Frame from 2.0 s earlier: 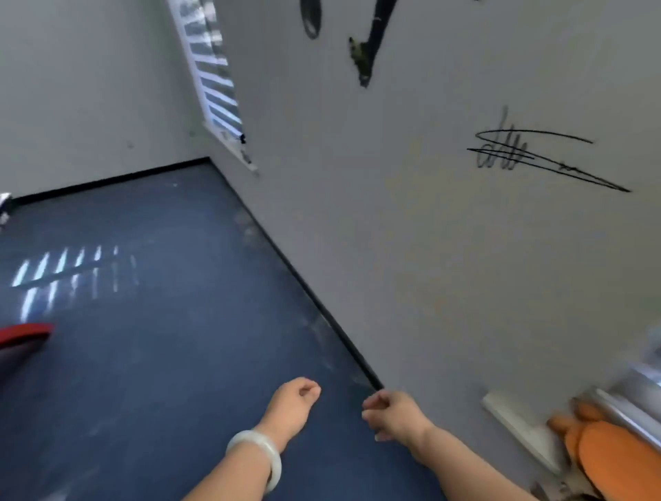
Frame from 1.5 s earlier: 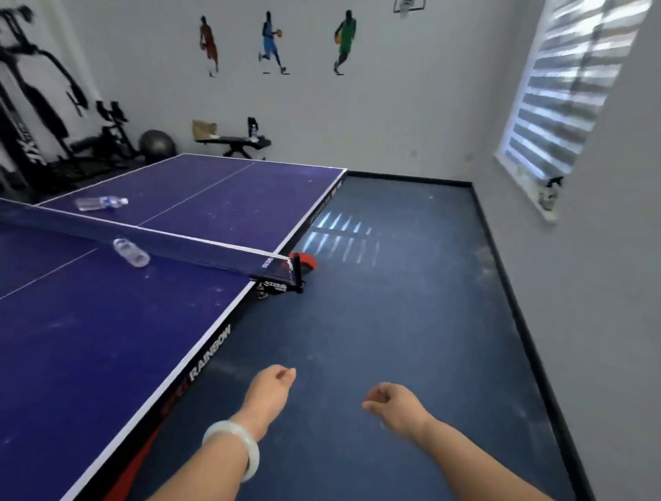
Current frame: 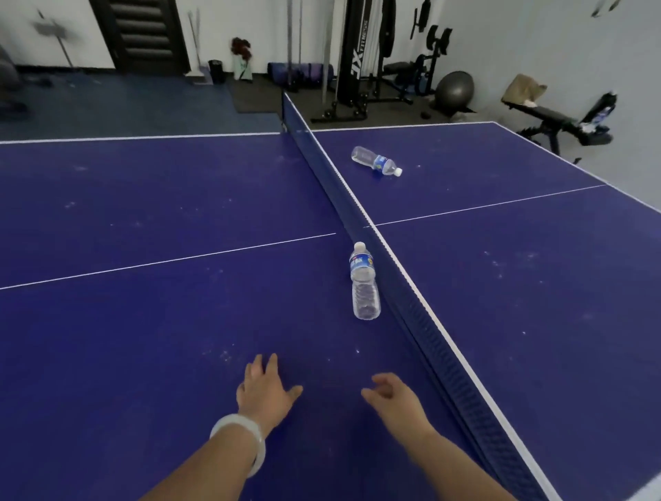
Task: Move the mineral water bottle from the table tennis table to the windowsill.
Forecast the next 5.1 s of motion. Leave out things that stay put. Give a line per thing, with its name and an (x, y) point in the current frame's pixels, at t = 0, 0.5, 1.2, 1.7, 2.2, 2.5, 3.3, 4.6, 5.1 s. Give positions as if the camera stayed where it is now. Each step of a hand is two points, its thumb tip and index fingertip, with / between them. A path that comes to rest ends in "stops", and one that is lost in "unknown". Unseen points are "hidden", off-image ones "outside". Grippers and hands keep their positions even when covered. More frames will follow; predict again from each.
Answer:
clear water bottle with blue label: (364, 282) (362, 279) (375, 335) outside hidden hidden hidden hidden hidden
left hand: (301, 379)/(270, 349) (315, 373)/(264, 346) (316, 377)/(267, 346) (347, 462)/(333, 428) outside unknown
right hand: (364, 389)/(371, 378) (345, 283)/(377, 278) (361, 344)/(388, 339) outside unknown

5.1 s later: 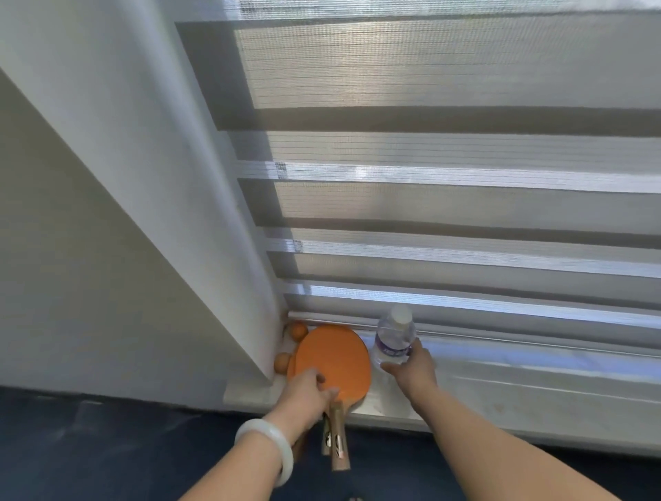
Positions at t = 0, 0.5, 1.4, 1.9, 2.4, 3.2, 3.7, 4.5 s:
clear water bottle with blue label: (393, 338) (392, 333) (378, 342) hidden hidden hidden hidden hidden
left hand: (337, 383)/(324, 375) (335, 381)/(323, 373) (188, 439)/(183, 432) outside unknown
right hand: (381, 365)/(401, 341) (382, 360)/(400, 336) (255, 421)/(257, 414) outside unknown

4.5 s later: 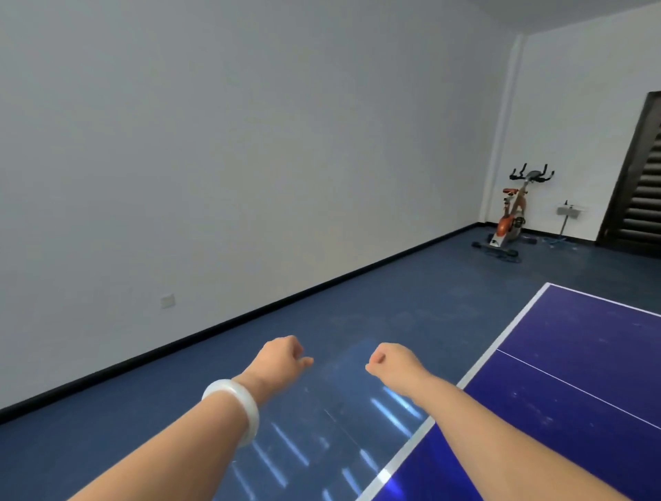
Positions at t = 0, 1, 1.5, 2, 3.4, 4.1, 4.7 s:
left hand: (310, 357)/(300, 355) (334, 246)/(333, 244) (379, 222)/(379, 222) (444, 220)/(444, 219) outside outside outside
right hand: (375, 366)/(383, 375) (373, 257)/(375, 256) (406, 231)/(408, 233) (467, 224)/(467, 225) outside outside outside

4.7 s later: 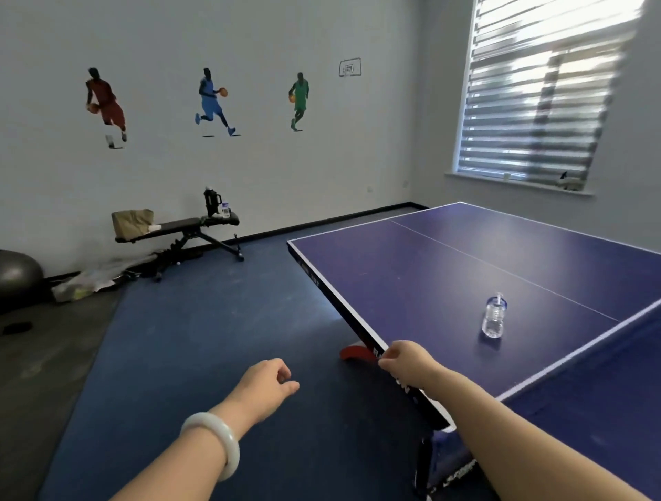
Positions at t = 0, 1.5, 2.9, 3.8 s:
clear water bottle with blue label: (495, 315) (493, 315) (489, 327) hidden
left hand: (298, 383)/(291, 379) (424, 331)/(415, 302) (458, 329)/(465, 330) unknown
right hand: (378, 362)/(383, 365) (480, 314)/(505, 318) (465, 318)/(481, 325) unknown

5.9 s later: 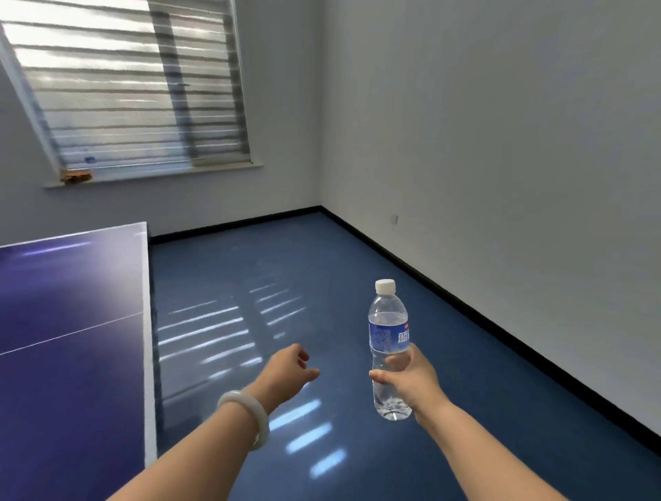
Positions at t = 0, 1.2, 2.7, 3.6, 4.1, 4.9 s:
clear water bottle with blue label: (389, 350) (256, 187) (142, 144) (100, 150) (100, 156) (99, 160)
left hand: (318, 369)/(307, 358) (237, 206)/(230, 207) (124, 159)/(120, 161) (83, 160)/(80, 162) (88, 166)/(86, 168) (89, 167)/(87, 169)
right hand: (370, 376)/(386, 356) (252, 199)/(256, 193) (142, 155)/(143, 152) (101, 160)/(104, 158) (102, 166)/(103, 164) (103, 170)/(106, 169)

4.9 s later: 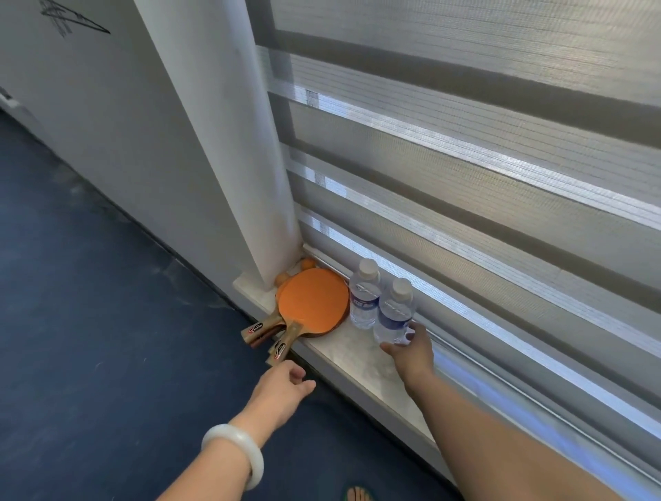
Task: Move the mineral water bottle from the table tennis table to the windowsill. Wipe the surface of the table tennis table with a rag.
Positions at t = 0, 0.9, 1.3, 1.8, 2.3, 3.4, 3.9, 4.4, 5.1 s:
clear water bottle with blue label: (393, 315) (353, 349) hidden hidden hidden hidden hidden hidden hidden
left hand: (312, 378)/(306, 372) (35, 398)/(33, 390) outside outside outside outside outside outside outside
right hand: (381, 344)/(404, 323) (137, 344)/(159, 331) outside outside outside outside outside outside (7, 90)/(24, 84)

